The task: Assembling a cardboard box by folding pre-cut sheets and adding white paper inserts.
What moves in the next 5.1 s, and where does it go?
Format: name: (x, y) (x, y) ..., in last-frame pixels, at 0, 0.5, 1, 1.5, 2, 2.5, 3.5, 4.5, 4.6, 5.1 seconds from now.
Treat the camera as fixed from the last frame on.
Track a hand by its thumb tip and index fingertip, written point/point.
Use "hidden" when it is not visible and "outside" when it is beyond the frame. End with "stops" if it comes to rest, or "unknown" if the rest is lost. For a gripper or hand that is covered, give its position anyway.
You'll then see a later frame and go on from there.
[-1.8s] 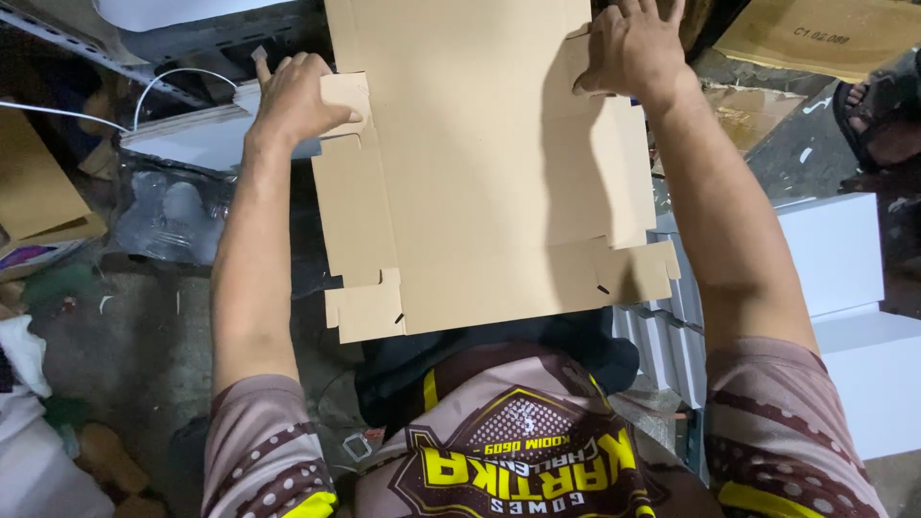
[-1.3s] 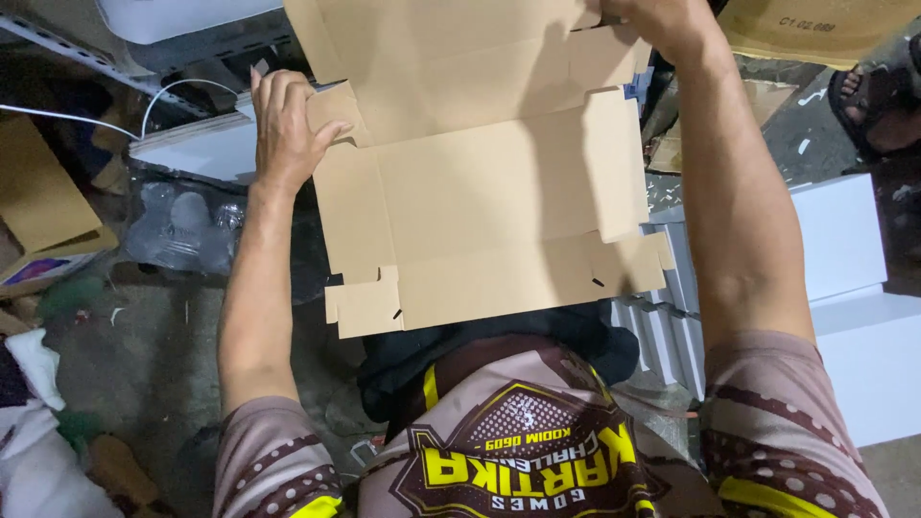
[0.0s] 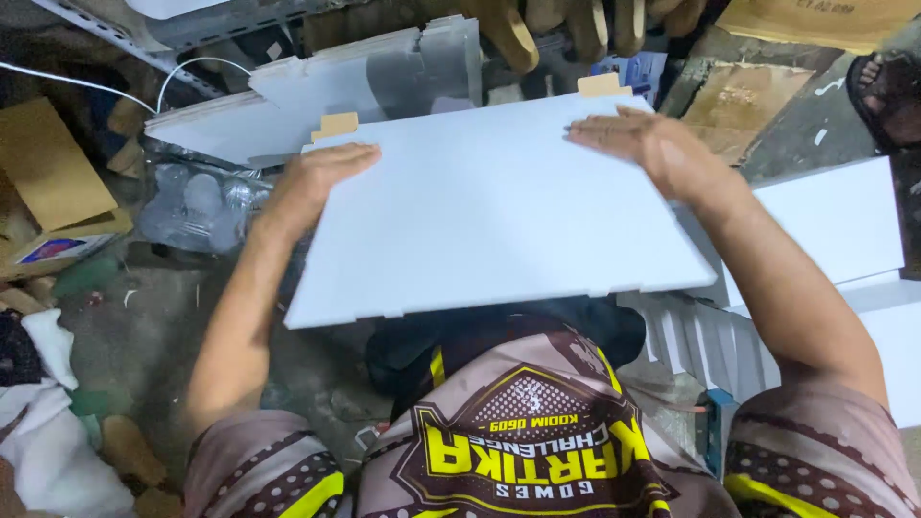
brown and white die-cut cardboard box blank: (489, 199) (482, 205) (482, 201) (476, 212) (484, 207) (484, 212) (475, 201) (481, 217) stops
left hand: (363, 183)/(378, 158) (362, 187)/(388, 168) (431, 204)/(401, 164) (418, 213)/(392, 170) (424, 210)/(395, 163) (423, 215)/(395, 167) (355, 259)/(387, 225) (359, 282)/(379, 222) (361, 284)/(378, 219) (357, 257)/(373, 215)
right hand: (600, 166)/(571, 138) (585, 172)/(558, 150) (545, 171)/(537, 143) (442, 182)/(460, 135) (405, 95)/(423, 94) (440, 101)/(459, 103) (595, 216)/(564, 191) (586, 245)/(564, 178) (584, 242)/(561, 179) (586, 234)/(562, 181)

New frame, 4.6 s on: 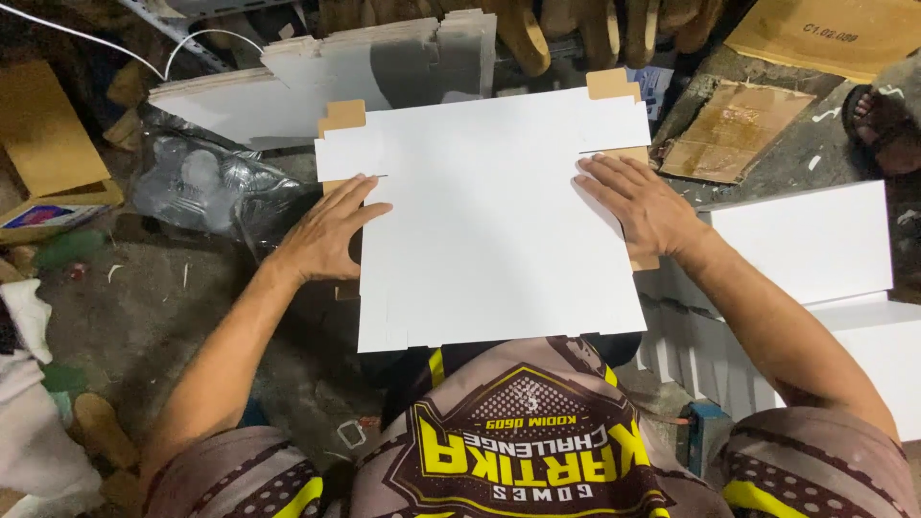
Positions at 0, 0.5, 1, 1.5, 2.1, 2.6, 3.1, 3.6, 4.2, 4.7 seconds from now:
brown and white die-cut cardboard box blank: (492, 216) (492, 213) (490, 195) (486, 170) (483, 165) (488, 173) (500, 171) (494, 169) (482, 171) (485, 173)
left hand: (366, 273)/(389, 209) (365, 245)/(383, 204) (370, 223)/(385, 200) (365, 157)/(365, 177) (390, 148)/(349, 143) (397, 184)/(395, 166) (424, 205)/(421, 176) (429, 208)/(419, 175) (550, 190)/(534, 138) (434, 217)/(392, 163)
right hand: (594, 246)/(576, 181) (598, 239)/(577, 184) (593, 230)/(570, 182) (596, 143)/(604, 167) (572, 119)/(612, 103) (572, 144)/(611, 115) (385, 202)/(394, 151) (529, 197)/(554, 144) (538, 199)/(548, 148) (526, 202)/(549, 150)

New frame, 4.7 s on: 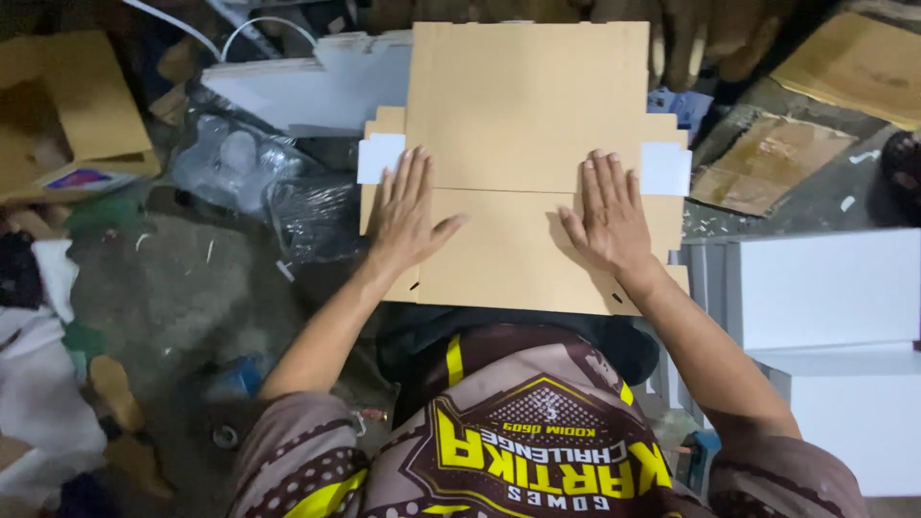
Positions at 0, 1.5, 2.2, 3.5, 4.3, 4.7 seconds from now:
left hand: (467, 218)/(431, 162) (529, 214)/(516, 158) (528, 216)/(513, 163) (596, 246)/(615, 191) stops
right hand: (558, 212)/(585, 163) (653, 73)/(652, 81) (644, 174)/(655, 154) (606, 222)/(605, 192) (614, 154)/(623, 128) (626, 132)/(643, 140)

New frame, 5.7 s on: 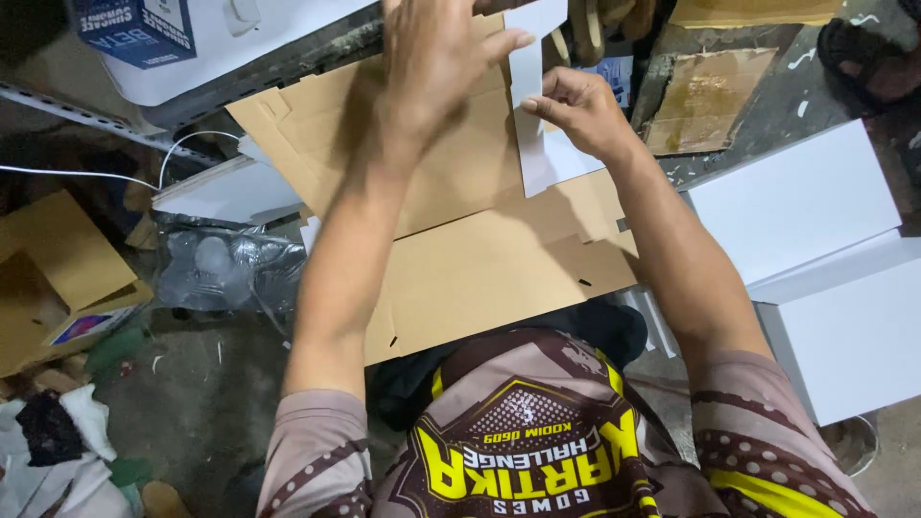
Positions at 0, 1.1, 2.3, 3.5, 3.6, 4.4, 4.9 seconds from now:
brown and white die-cut cardboard box blank: (446, 201) (451, 206) (453, 207) (449, 204) (450, 210) (434, 217) (442, 218)
left hand: (523, 41)/(480, 17) (531, 43)/(518, 24) (543, 53)/(515, 54) (543, 51)/(530, 54) (546, 49)/(534, 50) (540, 57)/(526, 54) (537, 53)/(526, 64)
right hand: (525, 102)/(542, 108) (537, 197)/(558, 193) (566, 39)/(551, 16) (534, 186)/(561, 182) (536, 196)/(565, 190) (526, 112)/(568, 56) (548, 69)/(554, 40)

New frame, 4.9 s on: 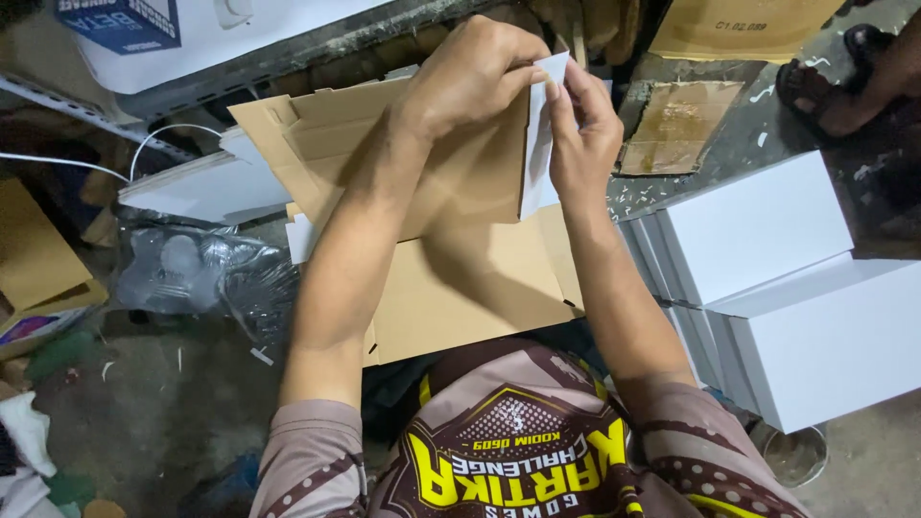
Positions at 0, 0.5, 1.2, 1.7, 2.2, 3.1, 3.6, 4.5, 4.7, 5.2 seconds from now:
brown and white die-cut cardboard box blank: (443, 224) (447, 226) (452, 227) (442, 224) (435, 224) (440, 218) (404, 235) (414, 241) (418, 240) (424, 239)
left hand: (547, 69)/(534, 79) (553, 73)/(550, 75) (551, 78)/(545, 63) (557, 79)/(546, 61) unknown
right hand: (555, 85)/(561, 59) (570, 64)/(560, 73) (586, 37)/(556, 19) (555, 74)/(568, 48) (571, 65)/(581, 52) (567, 121)/(588, 96) (332, 127)/(341, 89) (358, 122)/(382, 103) (360, 127)/(383, 109) (353, 134)/(367, 110)

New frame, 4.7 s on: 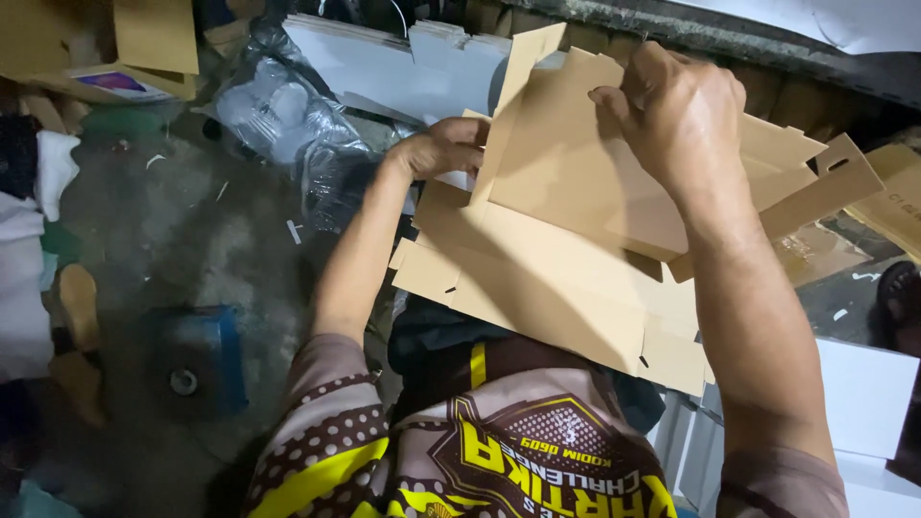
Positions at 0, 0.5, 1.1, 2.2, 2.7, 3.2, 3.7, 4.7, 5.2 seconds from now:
brown and white die-cut cardboard box blank: (573, 223) (580, 225) (586, 223) (586, 229) stops
left hand: (485, 161)/(497, 153) (524, 168)/(507, 165) (530, 113)/(530, 115) (507, 184)/(489, 181) (500, 208)/(479, 194) (495, 99)/(496, 70) (527, 62)/(536, 40) (514, 57)/(521, 40) (547, 71)/(559, 59)
right hand: (607, 95)/(647, 93) (602, 98)/(635, 85) (564, 70)/(579, 70) (566, 74)/(591, 87) (564, 80)/(591, 98) (566, 75)/(595, 81) (562, 75)/(600, 86) (563, 70)/(593, 78) (557, 65)/(598, 85)

